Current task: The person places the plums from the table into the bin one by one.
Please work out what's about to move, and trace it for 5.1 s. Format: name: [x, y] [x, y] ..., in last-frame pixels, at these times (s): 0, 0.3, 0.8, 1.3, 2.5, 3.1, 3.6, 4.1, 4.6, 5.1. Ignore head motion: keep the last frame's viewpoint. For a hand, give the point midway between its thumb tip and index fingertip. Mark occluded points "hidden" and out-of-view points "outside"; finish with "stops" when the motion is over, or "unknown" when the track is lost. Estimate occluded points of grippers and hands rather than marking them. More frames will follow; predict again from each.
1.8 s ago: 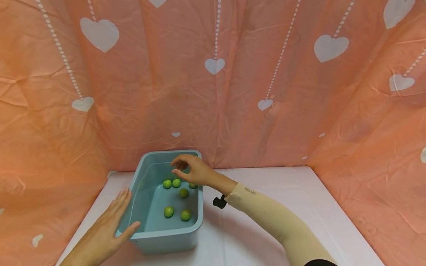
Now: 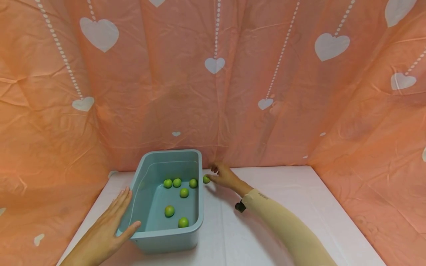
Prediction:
green plum: [206, 180] [206, 180] [207, 179] [207, 179] [212, 162] [202, 161] [190, 168] [179, 181] [173, 191] [170, 194]
right hand: [205, 173] [205, 176] [204, 179] [203, 180] [208, 164] [198, 163] [187, 170] [176, 183] [170, 193] [166, 197]

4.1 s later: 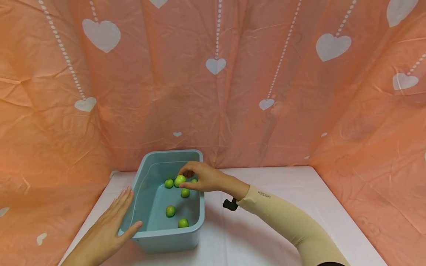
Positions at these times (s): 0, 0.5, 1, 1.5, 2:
green plum: [180, 181] [174, 191] [171, 194] [168, 197] [170, 200]
right hand: [177, 183] [171, 193] [167, 197] [165, 198] [167, 201]

